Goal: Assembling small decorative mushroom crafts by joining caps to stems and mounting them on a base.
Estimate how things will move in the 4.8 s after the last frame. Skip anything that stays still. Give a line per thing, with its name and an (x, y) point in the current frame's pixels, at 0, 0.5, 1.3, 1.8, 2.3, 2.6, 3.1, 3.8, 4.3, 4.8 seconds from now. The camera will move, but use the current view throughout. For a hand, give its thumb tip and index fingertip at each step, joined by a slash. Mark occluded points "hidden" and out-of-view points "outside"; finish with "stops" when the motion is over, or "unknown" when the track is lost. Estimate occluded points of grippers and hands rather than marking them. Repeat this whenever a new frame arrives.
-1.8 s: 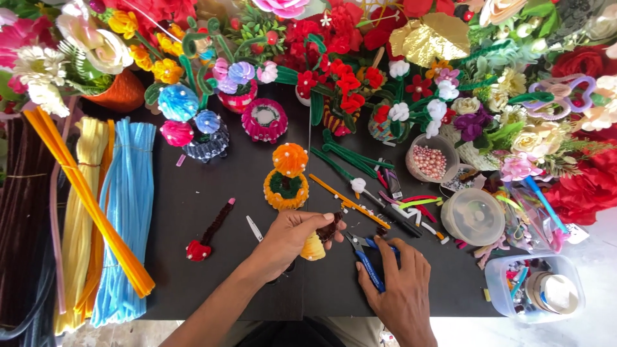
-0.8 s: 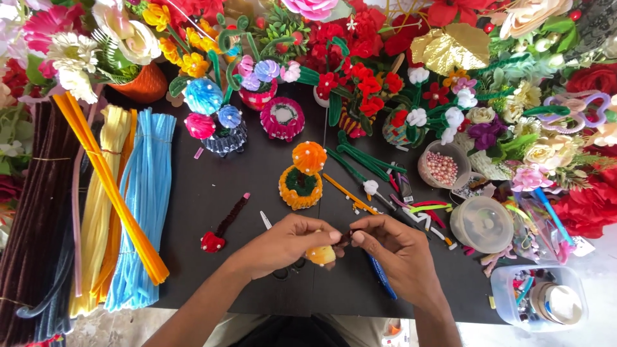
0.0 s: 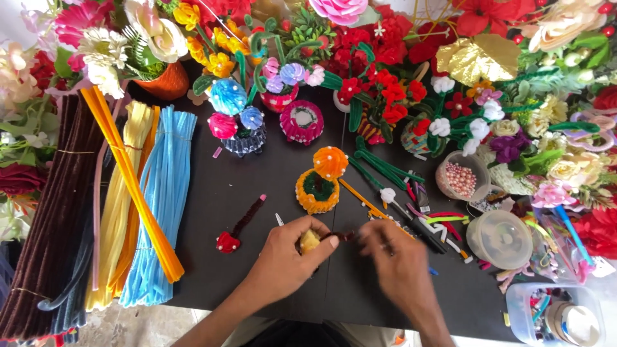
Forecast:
yellow pipe-cleaner mushroom with brown stem: (312, 241) (348, 242) stops
orange pipe-cleaner mushroom with white beads: (330, 162) (332, 162) (329, 163) (325, 165) (329, 164) (329, 169) (326, 168) (328, 168) (323, 165) (327, 146)
left hand: (336, 240)/(328, 243) (365, 263)/(347, 242) (317, 180)/(317, 163) (317, 180)/(318, 166) (318, 179)/(321, 167) (319, 179)/(323, 168) (319, 178)/(320, 166) (316, 182)/(321, 171) (315, 183)/(320, 173) (312, 180)/(315, 158)
right hand: (366, 232)/(363, 234) (337, 186)/(339, 176) (321, 175)/(317, 168) (331, 182)/(325, 175) (332, 204)/(325, 190) (326, 203)/(328, 192) (327, 212)/(319, 182) (321, 210)/(325, 192) (328, 209)/(321, 184) (328, 207)/(323, 185)

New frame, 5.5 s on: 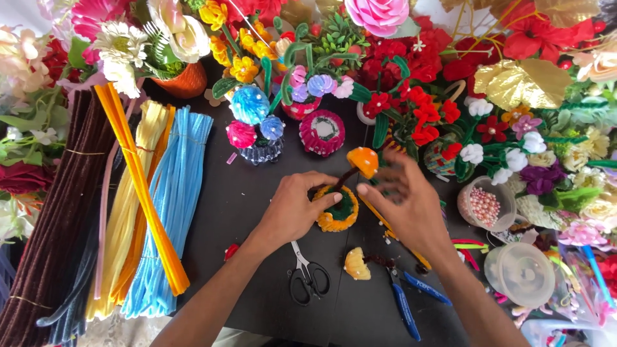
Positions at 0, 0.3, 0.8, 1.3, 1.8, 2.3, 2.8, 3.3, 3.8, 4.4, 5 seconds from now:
orange pipe-cleaner mushroom with white beads: (362, 162) (366, 168) (360, 184) (359, 195) (349, 188) (346, 186) (347, 186) (346, 182) (349, 188) (345, 188) (345, 195)
green pipe-cleaner leaf sprig: hidden hidden hidden hidden (392, 174) (392, 174) (392, 174) (392, 175) (382, 165) (379, 157) (374, 170)
right hand: (361, 189)/(383, 161) (348, 176)/(357, 148) (341, 193)/(358, 165) (341, 216)/(355, 157) (403, 196)/(402, 191) (408, 191)/(409, 185) (408, 187)/(411, 184) (418, 198)/(422, 193) (397, 201)/(397, 198) (350, 198)/(353, 199) (347, 204)/(352, 208)

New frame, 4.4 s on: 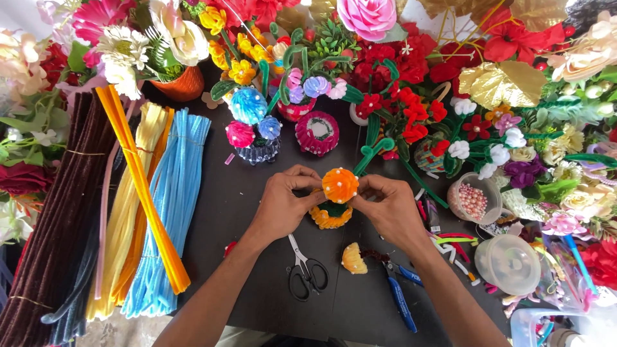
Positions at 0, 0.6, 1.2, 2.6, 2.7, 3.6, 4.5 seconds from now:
green pipe-cleaner leaf sprig: (371, 154) (367, 167) (369, 168) (362, 163) (362, 163) (373, 176) (373, 172)

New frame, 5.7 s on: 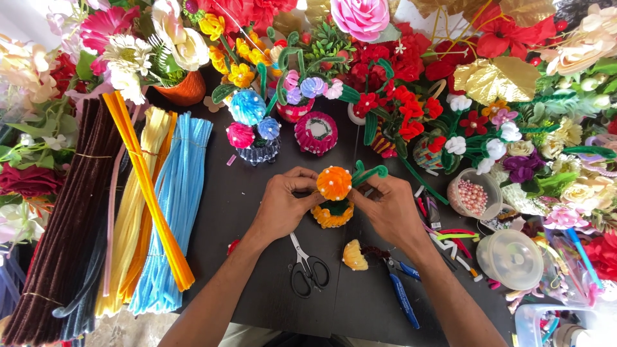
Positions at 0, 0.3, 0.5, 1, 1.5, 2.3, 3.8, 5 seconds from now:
green pipe-cleaner leaf sprig: (366, 173) (371, 172) (393, 162) (375, 179) (364, 162) stops
right hand: (346, 188)/(345, 180) (349, 188)/(348, 181) (365, 178)/(366, 173) (378, 186)/(385, 178) (349, 192)/(348, 182) (337, 189)/(333, 185) (338, 190)/(329, 182) (340, 187)/(330, 180)

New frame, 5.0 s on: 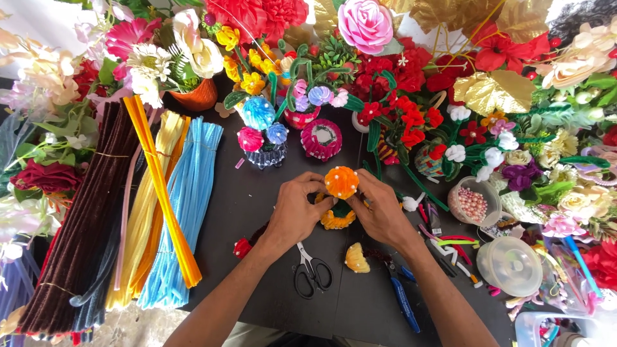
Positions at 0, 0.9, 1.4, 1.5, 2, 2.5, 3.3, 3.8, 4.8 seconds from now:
red pipe-cleaner mushroom with brown stem: (243, 248) (243, 248) (243, 248) (243, 248) (243, 248) (243, 248) (243, 248) (248, 261) (340, 214)
left hand: (336, 198)/(335, 195) (336, 198)/(335, 196) (337, 197)/(338, 189) (338, 196)/(338, 189) (333, 190)/(334, 179) (306, 177)/(310, 174) (274, 257)/(260, 241) (262, 255)/(262, 245) (340, 238)/(338, 229)
right hand: (345, 191)/(335, 184) (344, 191)/(335, 177) (348, 190)/(340, 184) (347, 190)/(341, 183) (347, 190)/(342, 181) (354, 192)/(351, 182) (383, 266)/(377, 252) (320, 271)/(321, 248) (339, 252)/(338, 244)

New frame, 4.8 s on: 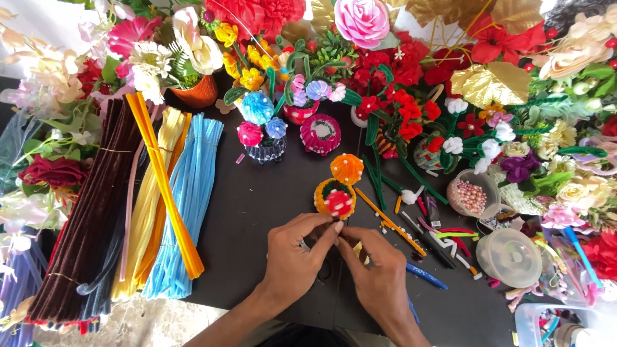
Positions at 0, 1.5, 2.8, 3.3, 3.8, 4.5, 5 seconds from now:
red pipe-cleaner mushroom with brown stem: (337, 204) (355, 234) (356, 237) (356, 232) (343, 224) (344, 227) (348, 233)
left hand: (338, 228)/(337, 220) (348, 245)/(349, 237) (351, 248)/(356, 221) (353, 235)/(354, 221) (341, 235)/(341, 217) (341, 233)/(343, 217) (345, 238)/(349, 218)
right hand: (338, 242)/(336, 234) (370, 235)/(369, 228) (360, 242)/(366, 238) (365, 231)/(367, 233) (365, 235)/(365, 225) (369, 231)/(367, 228) (357, 237)/(355, 227)

